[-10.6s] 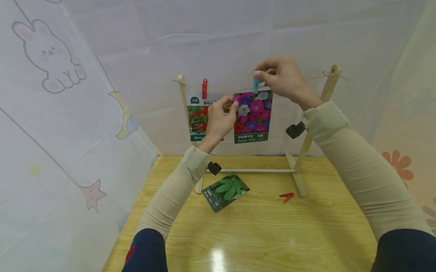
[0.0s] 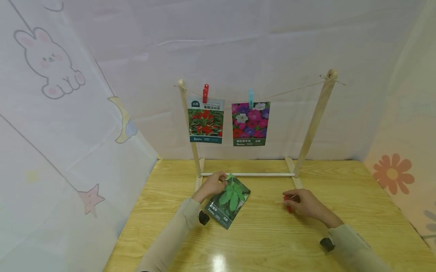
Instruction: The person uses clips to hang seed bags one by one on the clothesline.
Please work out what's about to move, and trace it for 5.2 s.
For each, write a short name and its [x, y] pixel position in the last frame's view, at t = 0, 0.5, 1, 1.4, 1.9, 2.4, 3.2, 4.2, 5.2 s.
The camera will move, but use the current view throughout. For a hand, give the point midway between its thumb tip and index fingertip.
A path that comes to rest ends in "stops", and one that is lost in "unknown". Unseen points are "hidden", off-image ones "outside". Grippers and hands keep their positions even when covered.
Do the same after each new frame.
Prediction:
seed bag with green leaves: [228, 201] [231, 199] [240, 193] [248, 187] [253, 181] [260, 173] [267, 162] [277, 148] [287, 141]
red clip: [289, 204] [291, 199] [294, 189] [297, 181] [303, 171] [308, 162] [313, 150] [316, 129] [320, 107]
left hand: [233, 181] [237, 178] [243, 175] [246, 172] [251, 167] [258, 161] [261, 148] [270, 135] [279, 127]
right hand: [288, 200] [292, 195] [299, 188] [304, 180] [311, 169] [315, 160] [321, 147] [324, 126] [329, 101]

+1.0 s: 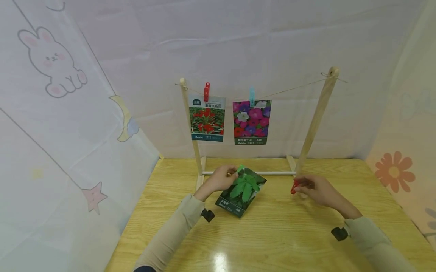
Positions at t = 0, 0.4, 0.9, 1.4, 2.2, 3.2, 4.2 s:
seed bag with green leaves: [241, 191] [249, 185] [254, 179] [261, 172] [268, 160] [278, 146] [288, 138]
red clip: [295, 187] [298, 179] [304, 169] [309, 160] [314, 148] [317, 127] [321, 105]
left hand: [244, 173] [247, 170] [252, 165] [259, 159] [262, 147] [271, 133] [280, 125]
right hand: [300, 186] [305, 178] [312, 167] [316, 158] [322, 146] [325, 124] [330, 99]

